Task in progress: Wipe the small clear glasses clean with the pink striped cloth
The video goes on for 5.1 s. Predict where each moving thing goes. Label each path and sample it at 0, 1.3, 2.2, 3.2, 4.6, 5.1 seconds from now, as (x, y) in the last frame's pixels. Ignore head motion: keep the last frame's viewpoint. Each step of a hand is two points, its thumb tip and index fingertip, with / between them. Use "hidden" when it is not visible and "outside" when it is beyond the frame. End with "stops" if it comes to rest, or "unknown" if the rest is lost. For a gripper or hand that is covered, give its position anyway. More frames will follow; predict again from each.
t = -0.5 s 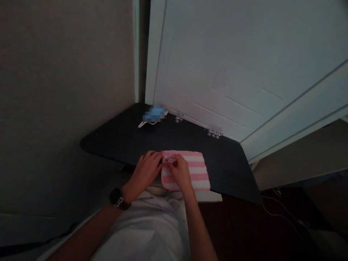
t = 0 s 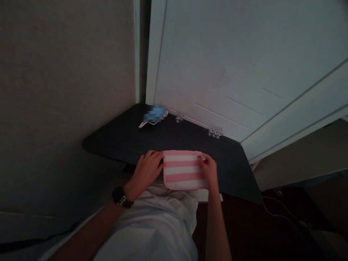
pink and white striped cloth: (185, 170) (185, 168) (184, 167) (184, 164) (185, 161) (186, 158)
small clear glass: (203, 157) (172, 162) (184, 168) (171, 163) (198, 163) (196, 162)
left hand: (165, 163)/(165, 157) (164, 165)/(167, 157) (163, 166)/(167, 157) (164, 165)/(166, 154) (165, 161)/(169, 151) (166, 159)/(170, 151)
right hand: (199, 160)/(196, 157) (170, 165)/(168, 162) (183, 169)/(181, 167) (170, 165)/(168, 163) (196, 166)/(193, 163) (195, 164)/(191, 161)

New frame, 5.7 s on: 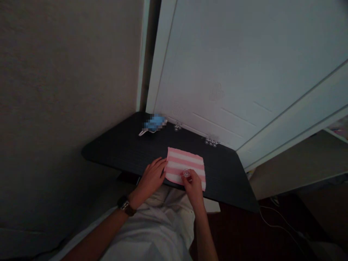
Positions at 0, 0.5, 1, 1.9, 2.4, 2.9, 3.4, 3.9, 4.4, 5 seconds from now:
pink and white striped cloth: (185, 168) (186, 168) (186, 168) (177, 164) (176, 164) (178, 165) (186, 171) (186, 170) stops
small clear glass: (186, 174) (201, 176) (198, 177) (197, 167) (195, 165) (193, 164) (215, 177) (184, 171) (205, 168) (193, 171)
right hand: (185, 176)/(183, 175) (197, 176)/(195, 175) (195, 178)/(193, 177) (196, 169)/(193, 168) (189, 156)/(183, 158) (190, 167)/(188, 168) (212, 179)/(205, 180) (183, 171)/(179, 173) (202, 167)/(198, 167) (190, 170)/(188, 171)

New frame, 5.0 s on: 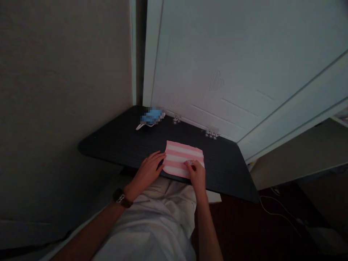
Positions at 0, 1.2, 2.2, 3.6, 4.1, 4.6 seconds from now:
pink and white striped cloth: (184, 160) (185, 161) (184, 163) (176, 161) stops
small clear glass: (192, 163) (210, 162) (197, 181) (207, 143) (180, 138) (164, 140)
left hand: (164, 164)/(167, 156) (163, 163)/(168, 157) (167, 175)/(171, 173) (163, 145)/(166, 140) (161, 146)/(163, 146) (160, 144)/(160, 144)
right hand: (189, 163)/(186, 164) (206, 161)/(204, 161) (194, 188)/(193, 181) (206, 141)/(202, 141) (178, 139)/(175, 141) (161, 141)/(161, 141)

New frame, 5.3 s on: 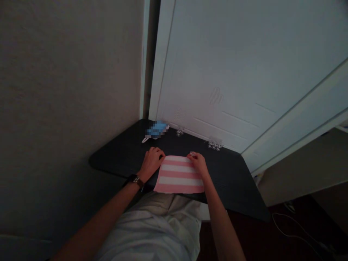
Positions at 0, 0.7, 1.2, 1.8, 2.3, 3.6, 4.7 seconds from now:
small clear glass: (192, 154) (195, 156) (168, 155) (195, 159) (183, 158) (179, 162) (169, 167)
left hand: (164, 157)/(165, 159) (164, 157)/(166, 158) (164, 159)/(166, 155) (164, 161)/(167, 157) (158, 157)/(165, 156) (163, 166)/(163, 166) (161, 172)/(163, 169)
right hand: (189, 156)/(187, 157) (194, 156)/(191, 156) (167, 157)/(167, 157) (192, 161)/(190, 160) (180, 160)/(179, 162) (178, 164)/(177, 164) (166, 168)/(166, 168)

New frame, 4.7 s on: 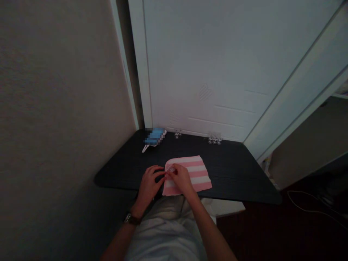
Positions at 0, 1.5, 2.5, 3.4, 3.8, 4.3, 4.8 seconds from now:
small clear glass: (171, 170) (174, 175) (212, 172) (174, 176) (180, 178) (208, 176) (174, 179)
left hand: (165, 177)/(167, 174) (165, 183)/(168, 177) (165, 181)/(169, 176) (166, 184)/(169, 179) stops
right hand: (169, 172)/(169, 172) (171, 176)/(172, 179) (210, 173)/(210, 176) (173, 178)/(171, 180) (179, 180)/(178, 181) (203, 176)/(202, 179) (174, 179)/(173, 181)

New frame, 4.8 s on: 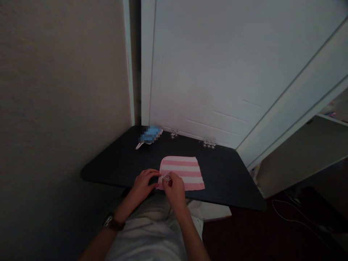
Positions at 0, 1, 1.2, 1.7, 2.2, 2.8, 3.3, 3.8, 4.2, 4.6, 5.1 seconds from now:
small clear glass: (167, 178) (176, 179) (168, 179) (208, 180) (175, 178) (212, 177) (176, 175) (211, 176) (173, 170) (170, 171) (170, 171)
right hand: (166, 179)/(165, 180) (176, 178)/(174, 183) (168, 179)/(167, 182) (204, 180)/(203, 183) (174, 178)/(173, 181) (208, 176)/(207, 179) (175, 174)/(173, 178) (208, 175)/(207, 178) (172, 171)/(171, 173) (167, 172)/(167, 175) (167, 172)/(167, 174)

